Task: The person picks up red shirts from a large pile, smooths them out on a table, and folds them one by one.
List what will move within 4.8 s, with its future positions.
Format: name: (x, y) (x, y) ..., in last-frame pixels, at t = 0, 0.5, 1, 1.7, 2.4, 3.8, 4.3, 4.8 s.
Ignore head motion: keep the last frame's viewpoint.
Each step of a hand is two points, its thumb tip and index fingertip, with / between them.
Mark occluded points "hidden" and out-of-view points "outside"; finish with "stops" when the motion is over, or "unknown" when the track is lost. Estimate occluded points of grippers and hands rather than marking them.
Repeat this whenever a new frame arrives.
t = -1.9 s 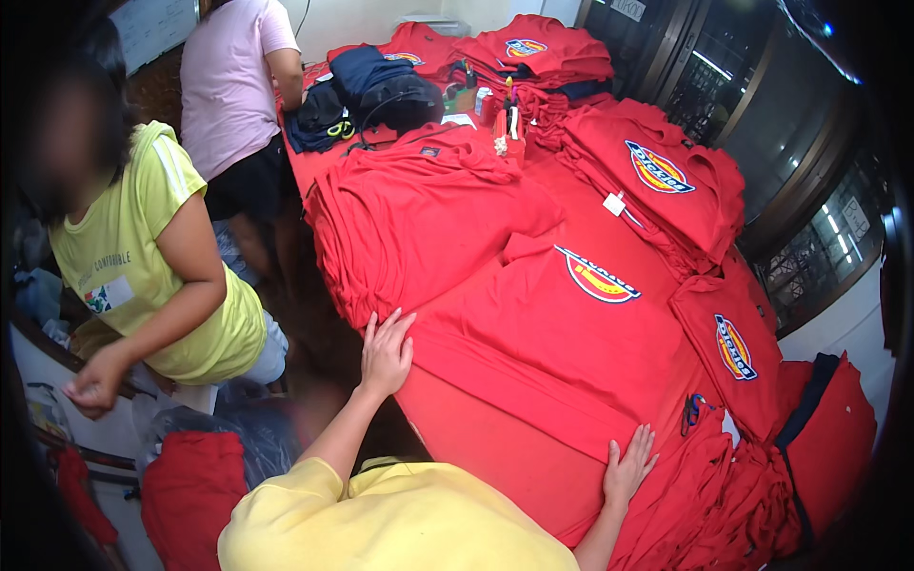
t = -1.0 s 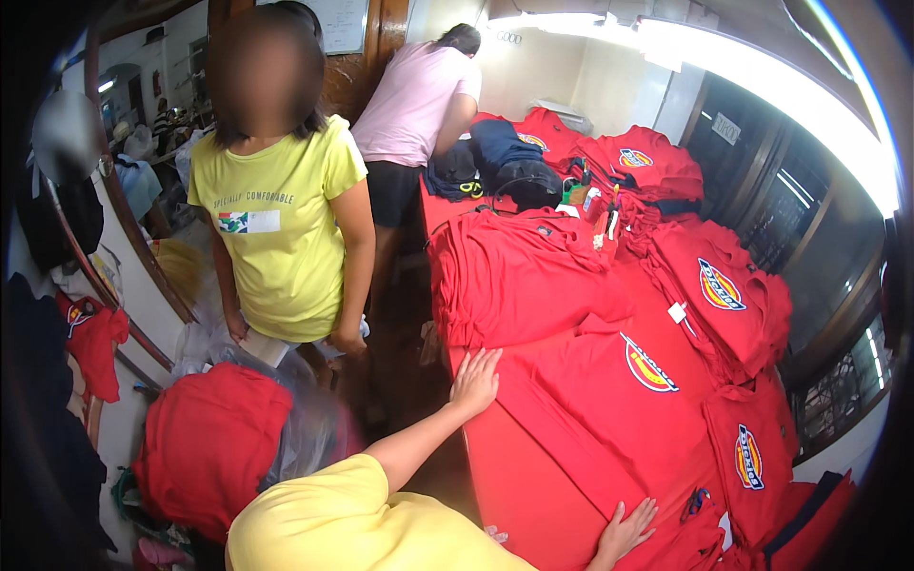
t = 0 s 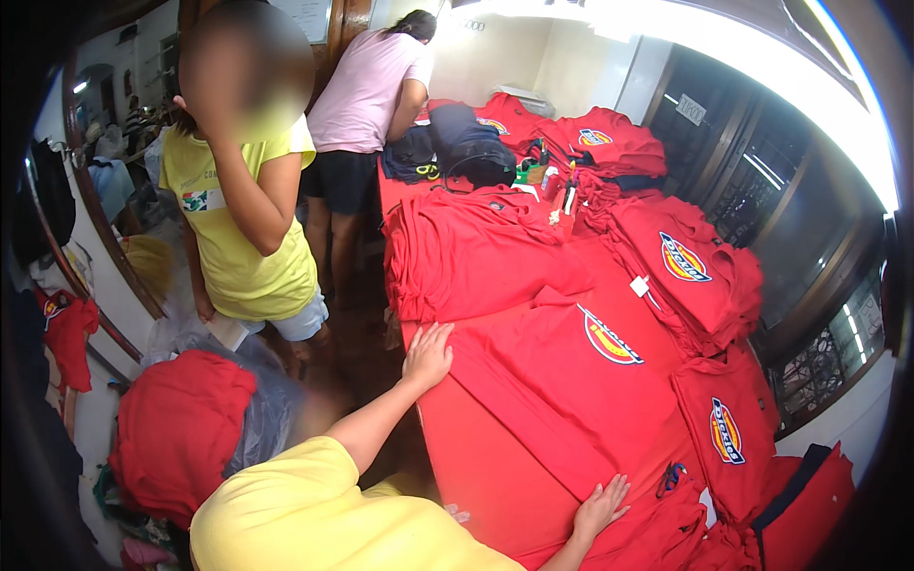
left hand: (449, 348)/(449, 324) (538, 394)/(537, 350) (504, 184)/(503, 183) (504, 346)/(502, 323) unknown

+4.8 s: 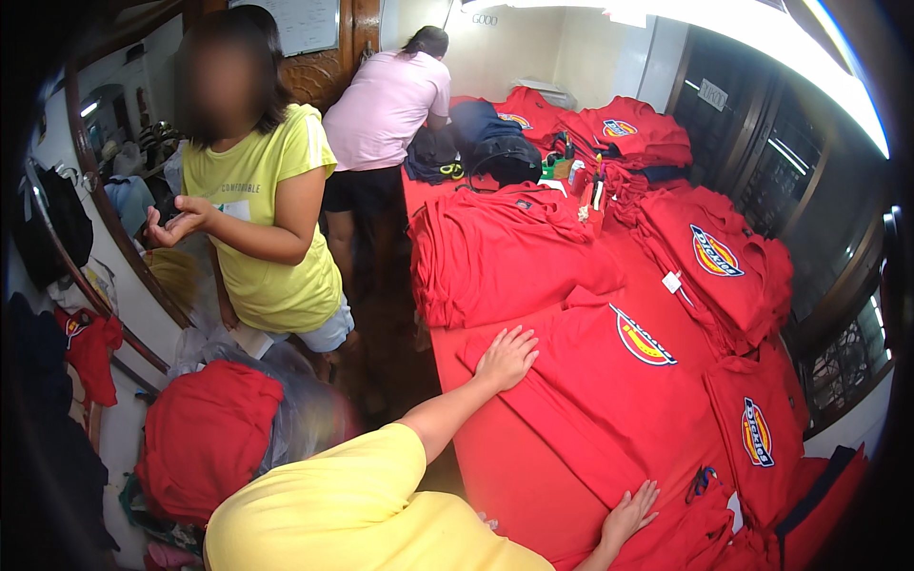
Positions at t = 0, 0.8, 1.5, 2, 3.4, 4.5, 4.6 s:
right hand: (629, 495)/(650, 482) (628, 494)/(649, 481) (627, 496)/(647, 483) (624, 494)/(646, 482) (636, 390)/(606, 368) (632, 461)/(650, 453) (632, 460)/(651, 451)

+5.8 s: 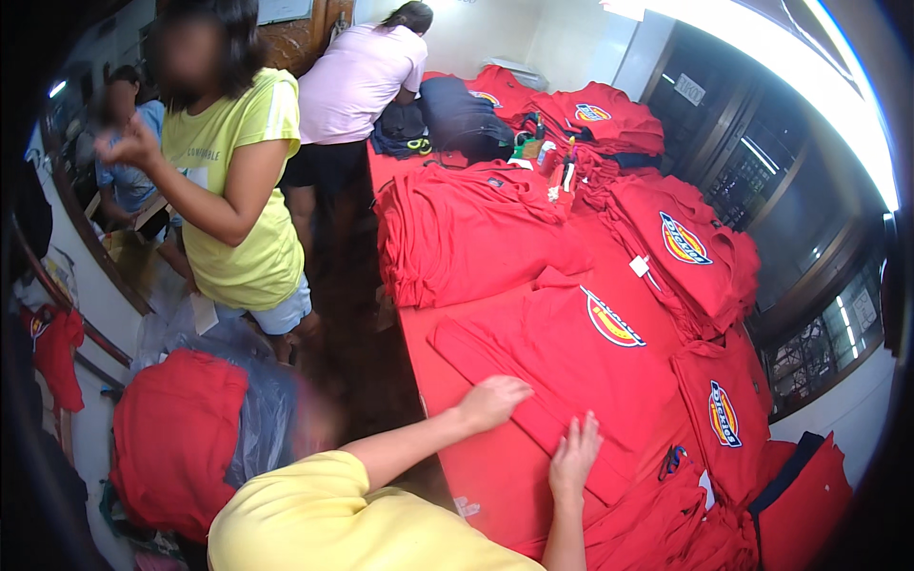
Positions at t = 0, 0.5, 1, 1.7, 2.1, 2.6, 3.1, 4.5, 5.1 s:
red Dickies sleeveless shirt: (564, 371) (564, 371) (564, 371) (564, 371) (564, 371) (563, 380) (558, 378) (568, 382) (545, 423)
left hand: (511, 399)/(525, 385) (530, 418)/(543, 395) (448, 353)/(452, 323) (440, 350)/(454, 335) (435, 347)/(450, 332) (435, 316)/(433, 315) (446, 318)/(441, 313) (442, 326)/(437, 313) (361, 328)/(374, 327)
right hand: (562, 441)/(575, 422) (531, 423)/(547, 402) (586, 465)/(611, 448) (433, 377)/(455, 351) (607, 484)/(632, 477) (631, 477)/(634, 482) (628, 479)/(636, 486) (633, 489)/(640, 485) outside

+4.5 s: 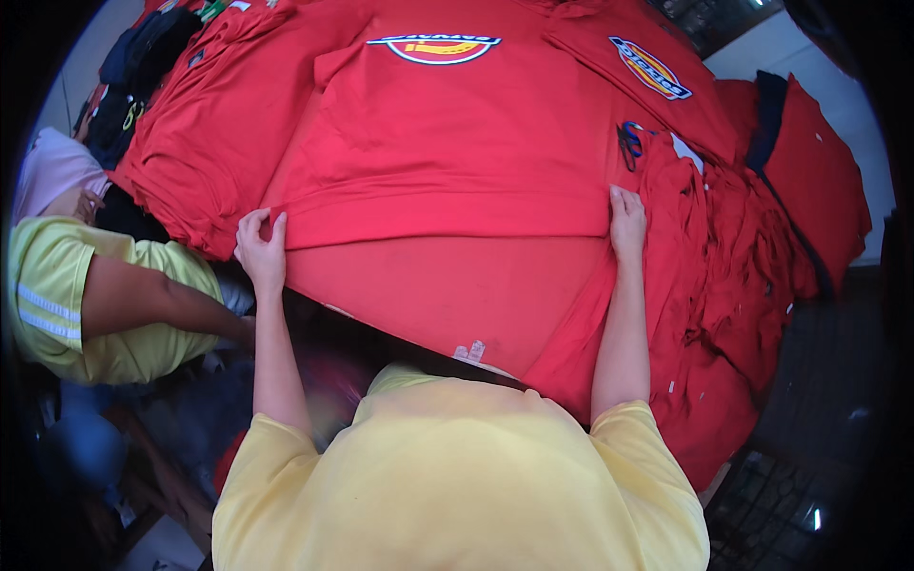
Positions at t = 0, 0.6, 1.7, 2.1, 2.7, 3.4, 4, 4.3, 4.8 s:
red Dickies sleeveless shirt: (446, 140) (450, 230) (390, 33) (420, 191) (443, 186) (440, 194) (439, 185) (439, 185) (445, 192)
left hand: (282, 217)/(269, 211) (221, 336)/(230, 315) (104, 124)/(103, 97) (266, 252)/(261, 249) (357, 80)/(359, 68) (379, 60)/(366, 59) (365, 158)/(358, 150) (321, 213)/(313, 214) (281, 238)/(269, 238)
right hand: (610, 193)/(614, 183) (657, 344)/(653, 326) (776, 224)/(782, 202) (590, 321)/(586, 315) (568, 107)/(581, 93) (542, 100)/(560, 102) (587, 199)/(586, 193) (604, 281)/(605, 280) (575, 314)/(589, 318)

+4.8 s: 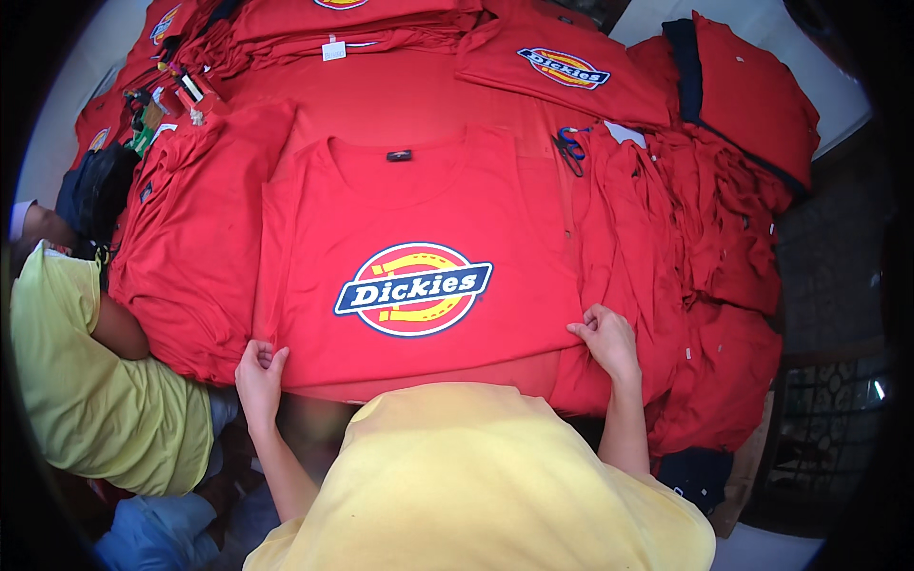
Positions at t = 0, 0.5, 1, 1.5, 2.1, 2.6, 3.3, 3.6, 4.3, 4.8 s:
red Dickies sleeveless shirt: (417, 260) (413, 277) (416, 275) (412, 280) (407, 285) (408, 290) (406, 280) (419, 282) (426, 291) (431, 289)
left hand: (282, 349)/(270, 353) (284, 385)/(266, 367) (287, 201)/(278, 211) (292, 187)/(315, 184) (439, 374)/(454, 297) (437, 375)/(456, 303) (276, 311)/(254, 310) (294, 406)/(273, 398) (299, 348)/(284, 330) (357, 192)/(352, 183)
right hand: (576, 326)/(590, 325) (597, 338)/(607, 331) (511, 173)/(528, 174) (519, 154)/(494, 157) (453, 372)/(421, 295) (446, 371)/(415, 302) (573, 261)/(594, 272) (571, 356)/(592, 347) (590, 268)/(593, 263) (427, 172)/(435, 166)

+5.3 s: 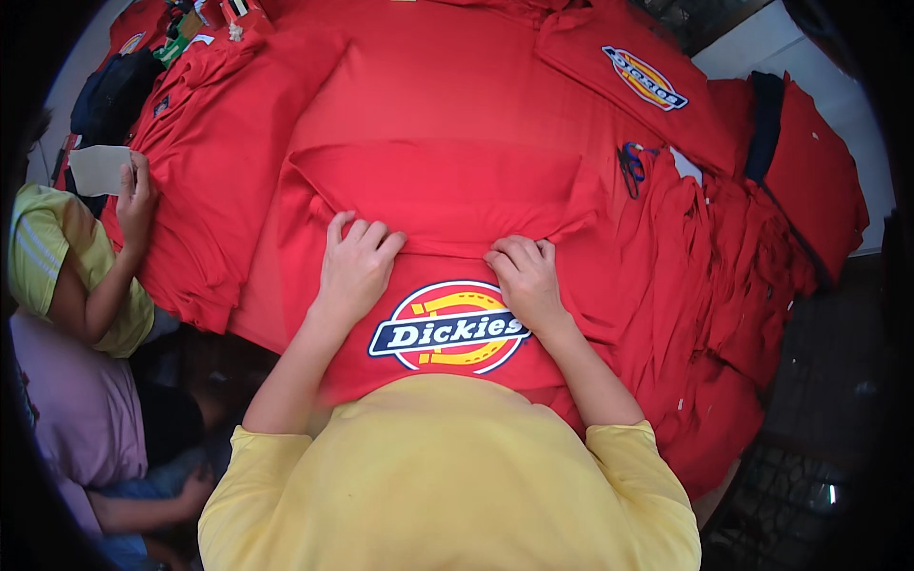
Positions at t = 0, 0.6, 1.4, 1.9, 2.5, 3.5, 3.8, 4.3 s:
red Dickies sleeveless shirt: (446, 278) (448, 275) (448, 262) (456, 260) (542, 186) (635, 73) stops
left hand: (387, 245)/(398, 228) (414, 294)/(410, 249) (367, 292)/(348, 257) (289, 317)/(273, 304) (365, 6)/outside (481, 158)/(482, 131) (493, 208)/(499, 177) (486, 209)/(490, 177)
right hand: (500, 263)/(496, 251) (469, 285)/(484, 245) (547, 289)/(559, 260) (634, 316)/(643, 309) (767, 200)/(766, 190) (703, 223)/(703, 211) (634, 191)/(638, 179) (618, 172)/(625, 163)

